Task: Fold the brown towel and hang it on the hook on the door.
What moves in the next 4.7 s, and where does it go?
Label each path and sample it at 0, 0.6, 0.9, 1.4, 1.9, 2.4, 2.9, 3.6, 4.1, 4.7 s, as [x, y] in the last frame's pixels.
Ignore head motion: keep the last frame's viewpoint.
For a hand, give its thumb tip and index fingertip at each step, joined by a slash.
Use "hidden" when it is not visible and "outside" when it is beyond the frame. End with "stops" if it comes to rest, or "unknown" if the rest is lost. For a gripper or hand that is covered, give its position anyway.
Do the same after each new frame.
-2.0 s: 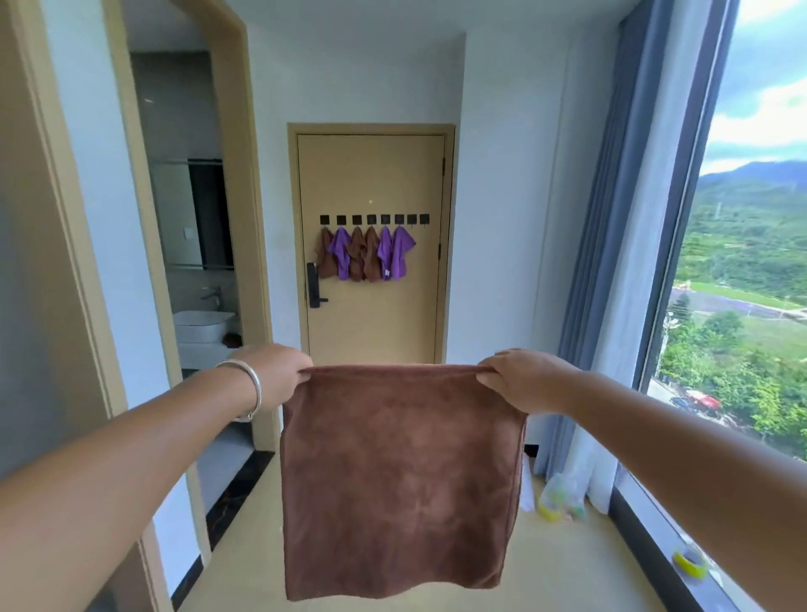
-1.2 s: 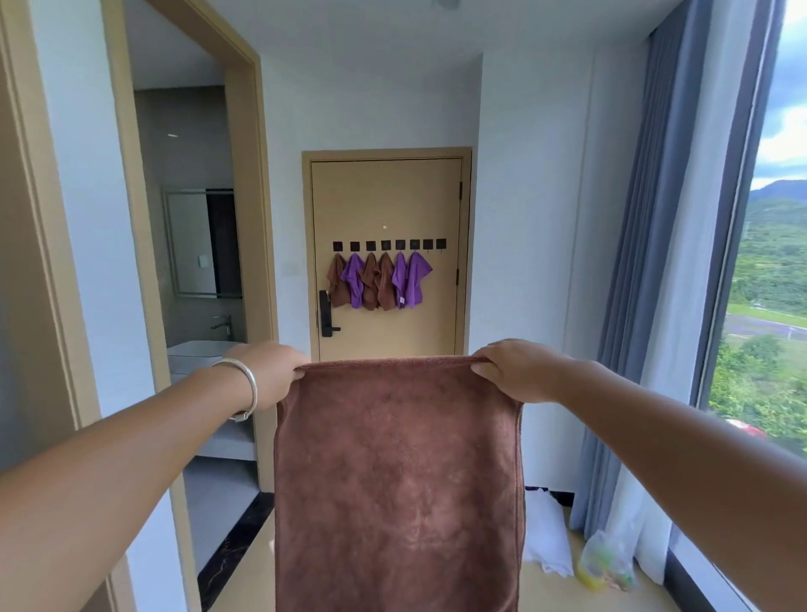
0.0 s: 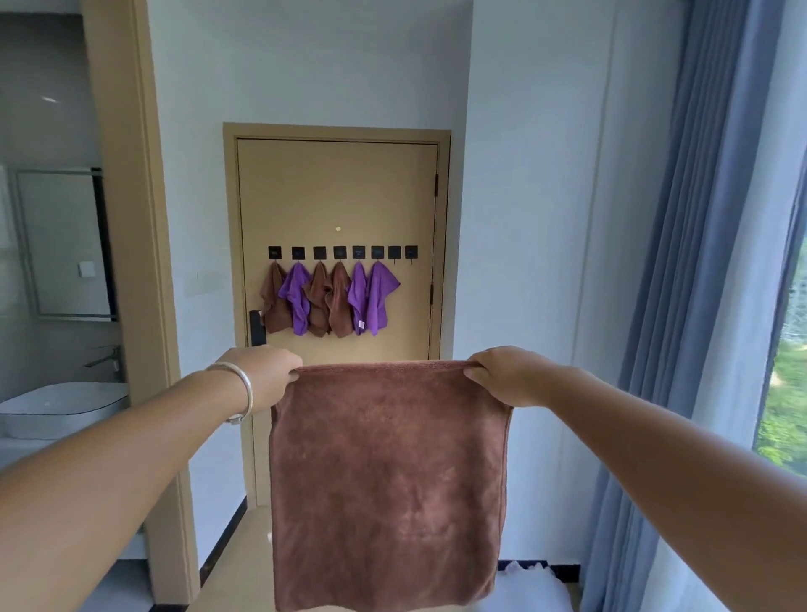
brown towel: [388, 486] [400, 396] [412, 367] [390, 342] [380, 321] [390, 302] [388, 285] [389, 295] [397, 298] [384, 289]
left hand: [294, 363]/[284, 381] [337, 328]/[332, 338] [352, 314]/[350, 322] [350, 300]/[350, 305] [349, 288]/[350, 292] [363, 275]/[366, 278] [371, 265]/[378, 267] [390, 271]/[391, 272] [393, 277]/[393, 278] [393, 269]/[395, 266]
right hand: [466, 364]/[466, 373] [446, 323]/[447, 331] [446, 310]/[448, 318] [423, 301]/[425, 308] [408, 290]/[409, 295] [411, 270]/[405, 273] [410, 259]/[401, 261] [400, 271]/[399, 267] [397, 276]/[396, 270] [406, 283]/[407, 277]

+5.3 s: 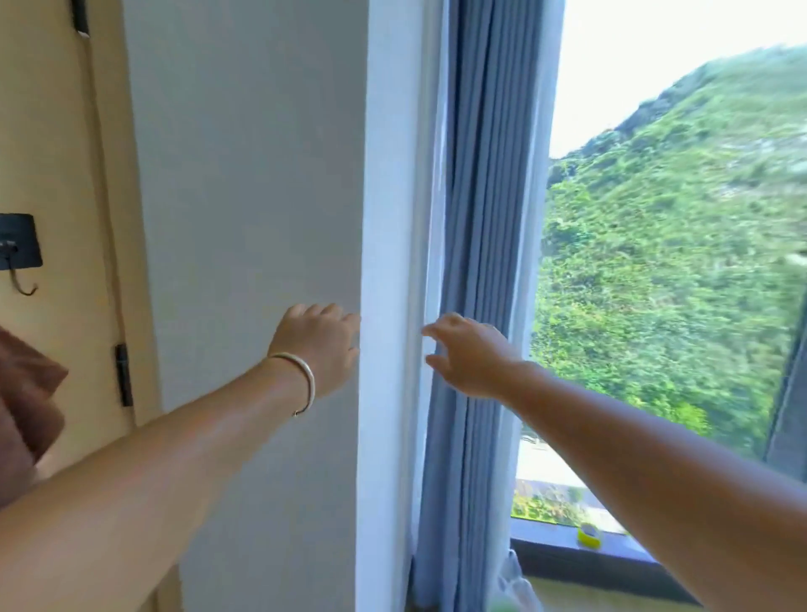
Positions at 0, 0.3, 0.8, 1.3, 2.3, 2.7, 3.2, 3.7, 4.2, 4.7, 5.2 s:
left hand: [357, 343]/[354, 320] [571, 366]/[560, 344] outside unknown
right hand: [427, 353]/[422, 327] [668, 379]/[658, 346] outside unknown

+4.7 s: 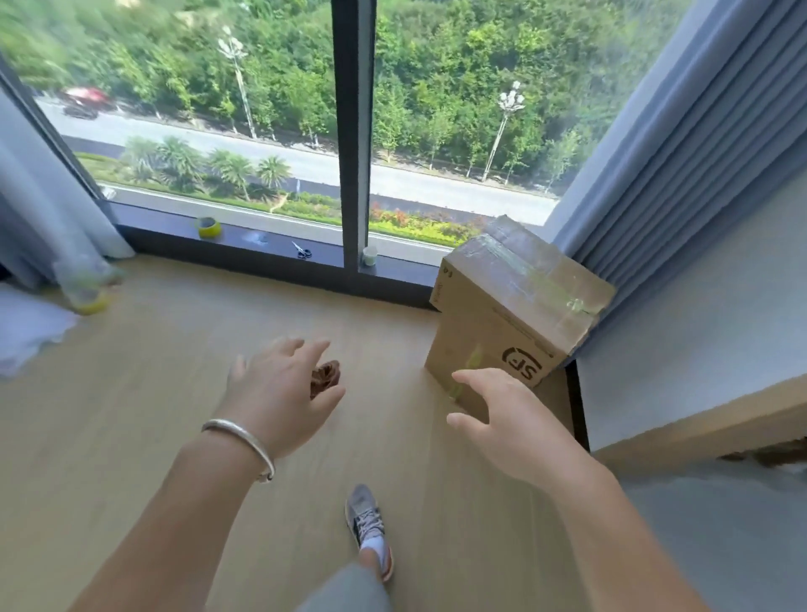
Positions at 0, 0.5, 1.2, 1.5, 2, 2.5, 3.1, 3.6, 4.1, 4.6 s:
brown towel: [324, 377] [324, 377] [324, 377] [324, 377] [289, 403] [294, 399] [222, 369] [85, 368] [209, 414] [240, 417]
left hand: [346, 377]/[331, 331] [266, 306]/[248, 286] [305, 347]/[286, 344] [311, 375]/[298, 372] [324, 393]/[308, 393] [305, 394]/[299, 388] [148, 401]/[149, 393] outside [207, 467]/[212, 462] [196, 470]/[203, 465]
right hand: [449, 409]/[451, 362] [352, 295]/[343, 270] [343, 314]/[324, 308] [341, 343]/[325, 340] [340, 369]/[330, 370] [329, 360]/[328, 362] [233, 322]/[209, 324] [109, 290]/[88, 295] [245, 368]/[237, 380] [237, 358]/[240, 364]

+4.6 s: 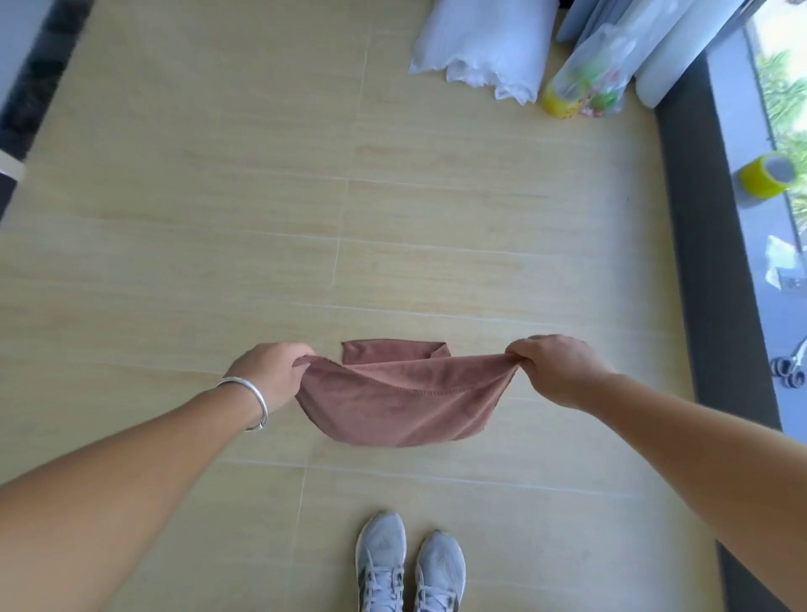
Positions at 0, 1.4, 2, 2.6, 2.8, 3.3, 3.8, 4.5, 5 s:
brown towel: [403, 394] [290, 444] [301, 390] [337, 201] [359, 300] [394, 406] [404, 389] [409, 375] [406, 388]
left hand: [302, 356]/[316, 361] [275, 394]/[299, 401] [137, 315]/[167, 307] [61, 148]/[99, 124] [179, 358]/[225, 337] [288, 486]/[306, 482] [343, 323]/[347, 324] [372, 446]/[379, 409] [351, 436]/[363, 413]
right hand: [520, 353]/[508, 359] [319, 426]/[328, 420] [436, 354]/[414, 347] [553, 139]/[529, 124] [531, 358]/[517, 347] [484, 492]/[476, 489] [479, 339]/[478, 340] [436, 459]/[437, 418] [452, 447]/[445, 423]

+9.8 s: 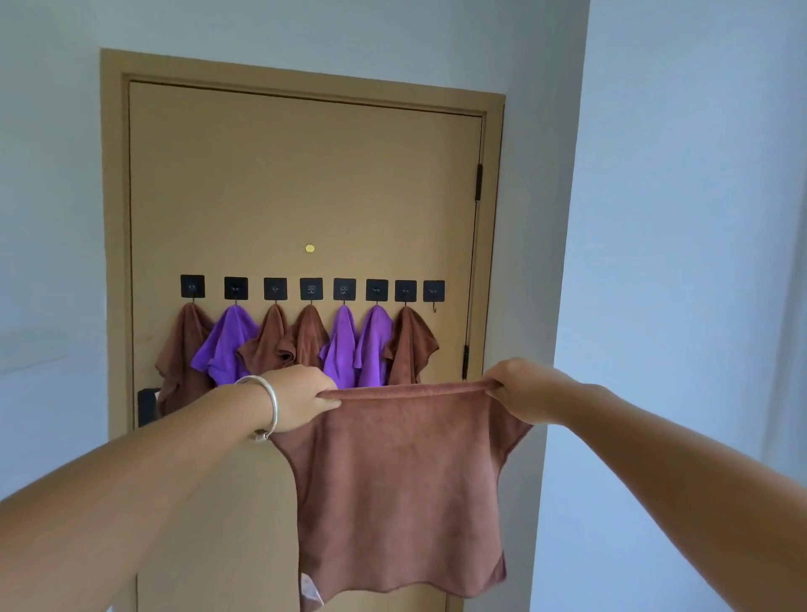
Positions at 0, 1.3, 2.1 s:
brown towel: [401, 490] [432, 355] [441, 363]
left hand: [340, 396]/[316, 410] [405, 302]/[426, 296] [439, 341]/[432, 320]
right hand: [488, 381]/[488, 401] [457, 304]/[449, 299] [442, 332]/[445, 322]

